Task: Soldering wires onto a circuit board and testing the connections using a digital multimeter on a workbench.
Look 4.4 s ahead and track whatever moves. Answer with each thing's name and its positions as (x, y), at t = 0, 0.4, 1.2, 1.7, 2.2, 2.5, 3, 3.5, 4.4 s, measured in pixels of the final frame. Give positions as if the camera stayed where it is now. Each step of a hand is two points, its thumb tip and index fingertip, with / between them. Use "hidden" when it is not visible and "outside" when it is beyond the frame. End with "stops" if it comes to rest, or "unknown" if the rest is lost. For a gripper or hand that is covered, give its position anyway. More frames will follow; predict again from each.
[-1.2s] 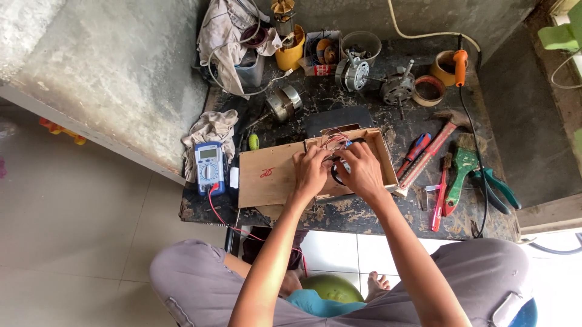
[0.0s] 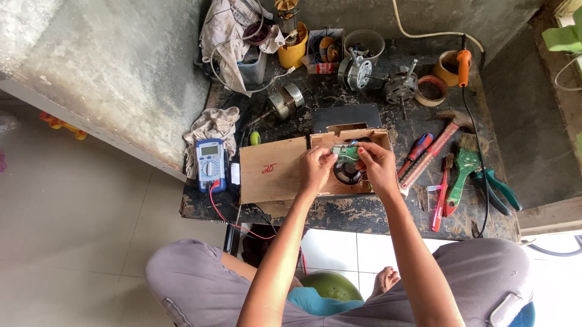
small green circuit board: (346, 152) (346, 151) (346, 151) (347, 155) (347, 148) (345, 153) (341, 153) (342, 155) (335, 159)
bundle of thin red and white wires: hidden hidden hidden hidden (350, 140) (352, 136) (358, 143) (360, 145) (338, 144)
left hand: (337, 157)/(333, 157) (336, 155)/(332, 159) (338, 156)/(333, 160) (337, 157)/(333, 160) (335, 155)/(334, 157) (341, 159)/(339, 157) (338, 160)/(328, 150) (337, 163)/(327, 149) (309, 136)/(315, 135)
right hand: (359, 148)/(354, 144) (356, 154)/(354, 144) (356, 154)/(356, 145) (356, 155)/(355, 147) (357, 153)/(355, 145) (357, 154)/(354, 150) (364, 146)/(372, 135) (367, 147)/(375, 134) (366, 155)/(366, 149)

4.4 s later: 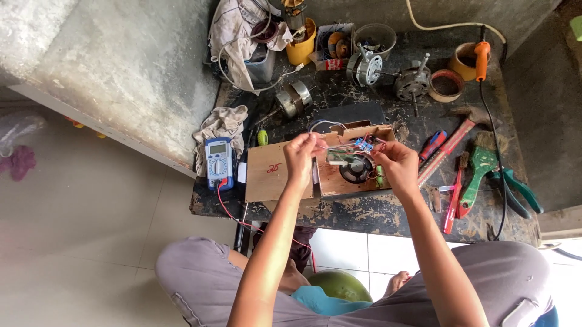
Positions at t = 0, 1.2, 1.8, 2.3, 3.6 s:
bundle of thin red and white wires: (344, 144) (352, 145) (350, 146) (355, 145) (357, 145)
left hand: (314, 135)/(320, 135) (353, 154)/(357, 149) (343, 152)/(347, 148) (351, 154)/(354, 151) (356, 152)/(359, 151)
right hand: (372, 155)/(373, 149) (352, 163)/(351, 167) (375, 147)/(372, 141) (374, 152)/(371, 150) (368, 151)/(364, 149)

